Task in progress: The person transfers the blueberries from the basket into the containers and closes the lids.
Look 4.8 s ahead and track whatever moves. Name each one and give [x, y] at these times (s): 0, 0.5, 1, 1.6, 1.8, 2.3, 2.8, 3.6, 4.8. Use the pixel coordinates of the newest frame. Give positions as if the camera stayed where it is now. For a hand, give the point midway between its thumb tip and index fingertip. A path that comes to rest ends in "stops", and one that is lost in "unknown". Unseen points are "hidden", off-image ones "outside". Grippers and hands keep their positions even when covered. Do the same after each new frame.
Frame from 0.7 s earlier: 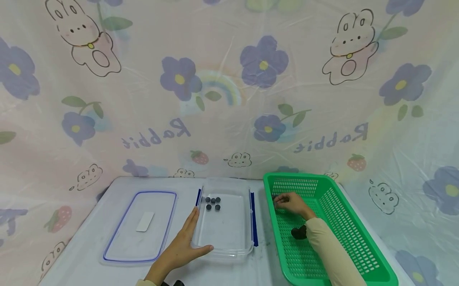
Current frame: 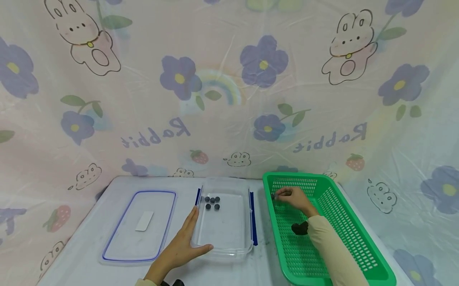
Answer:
blueberry: [276, 198] [277, 191] [275, 184] [249, 179] [237, 181] [217, 185] [211, 197] [208, 213] [210, 212]
right hand: [279, 199] [281, 193] [279, 183] [252, 181] [240, 183] [219, 187] [211, 200] [210, 215] [208, 210]

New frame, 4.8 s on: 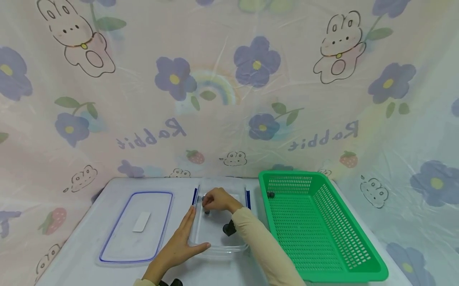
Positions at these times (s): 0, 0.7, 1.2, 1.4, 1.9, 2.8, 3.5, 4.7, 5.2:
blueberry: [273, 195] [273, 195] [273, 195] [273, 195] [273, 195] [273, 195] [271, 194] [274, 188] [272, 179]
right hand: [205, 209] [210, 203] [224, 188] [236, 180] [269, 171] [276, 191] [275, 197] [278, 190] [276, 181]

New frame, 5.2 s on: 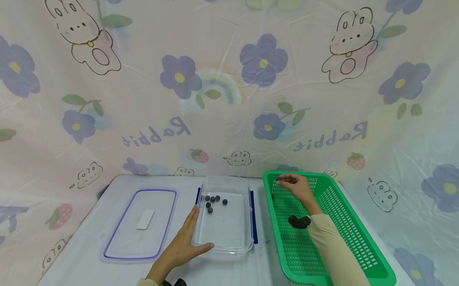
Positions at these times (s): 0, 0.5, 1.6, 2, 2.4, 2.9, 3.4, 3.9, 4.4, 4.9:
blueberry: [277, 180] [260, 174] [217, 185] [215, 195] [214, 205] stops
right hand: [281, 182] [264, 176] [219, 187] [216, 197] [217, 206] [218, 208] [218, 206] [218, 198] [226, 190] [243, 183]

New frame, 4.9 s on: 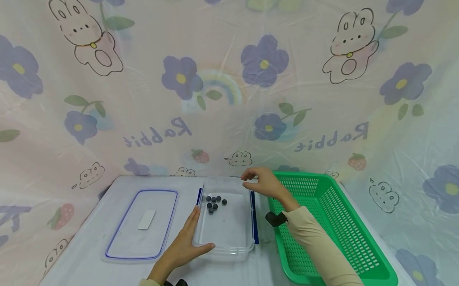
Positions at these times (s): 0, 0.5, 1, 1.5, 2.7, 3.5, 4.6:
blueberry: [274, 197] [274, 197] [274, 197] [274, 197] [275, 196] [280, 185] [259, 173]
right hand: [244, 184] [271, 174] [280, 183] [276, 195] [277, 199] [283, 187] [262, 175]

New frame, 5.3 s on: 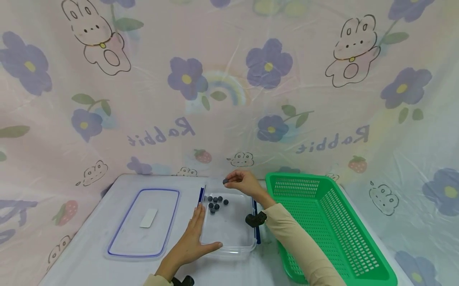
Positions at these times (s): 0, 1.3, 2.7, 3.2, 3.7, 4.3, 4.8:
blueberry: [225, 181] [220, 202] [219, 207] stops
right hand: [228, 184] [223, 205] [221, 202] [223, 190] [215, 177] [183, 180] [158, 199]

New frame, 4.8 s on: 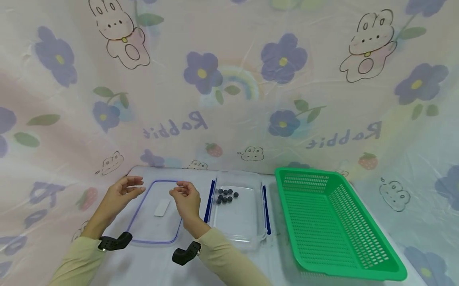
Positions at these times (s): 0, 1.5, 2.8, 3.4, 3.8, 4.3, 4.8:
clear plastic lid with blue trim: [159, 211] [159, 213] [154, 188] [188, 177] [202, 174] [221, 188] [225, 198]
left hand: [143, 185] [133, 215] [123, 189] [155, 173] [171, 164] [191, 173] [194, 167]
right hand: [173, 189] [186, 209] [184, 179] [217, 167] [233, 164] [251, 154] [256, 159]

